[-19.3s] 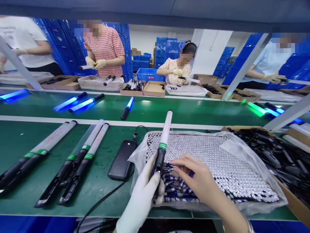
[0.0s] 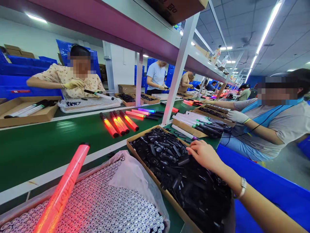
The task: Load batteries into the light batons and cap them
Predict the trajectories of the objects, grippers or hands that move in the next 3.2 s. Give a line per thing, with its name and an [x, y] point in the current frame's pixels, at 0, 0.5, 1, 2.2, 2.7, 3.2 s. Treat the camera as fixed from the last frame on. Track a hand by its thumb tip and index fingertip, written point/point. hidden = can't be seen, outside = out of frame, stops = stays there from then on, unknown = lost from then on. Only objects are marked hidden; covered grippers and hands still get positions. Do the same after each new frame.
right hand: [187, 149]/[187, 154] [175, 148]/[173, 146] unknown

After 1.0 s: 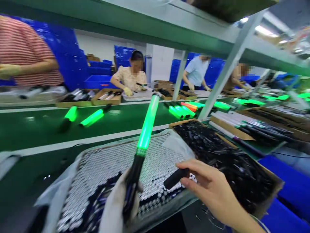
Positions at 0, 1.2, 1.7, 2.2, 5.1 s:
light baton with black handle: hidden [68, 157] [72, 142] [76, 131] [76, 131]
light baton with black handle: hidden outside outside outside [75, 183]
right hand: [180, 177]/[174, 167] [129, 202]/[137, 167] unknown

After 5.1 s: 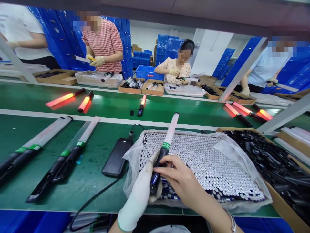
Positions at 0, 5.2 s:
right hand: [166, 171]/[154, 171] [255, 146]/[252, 143]

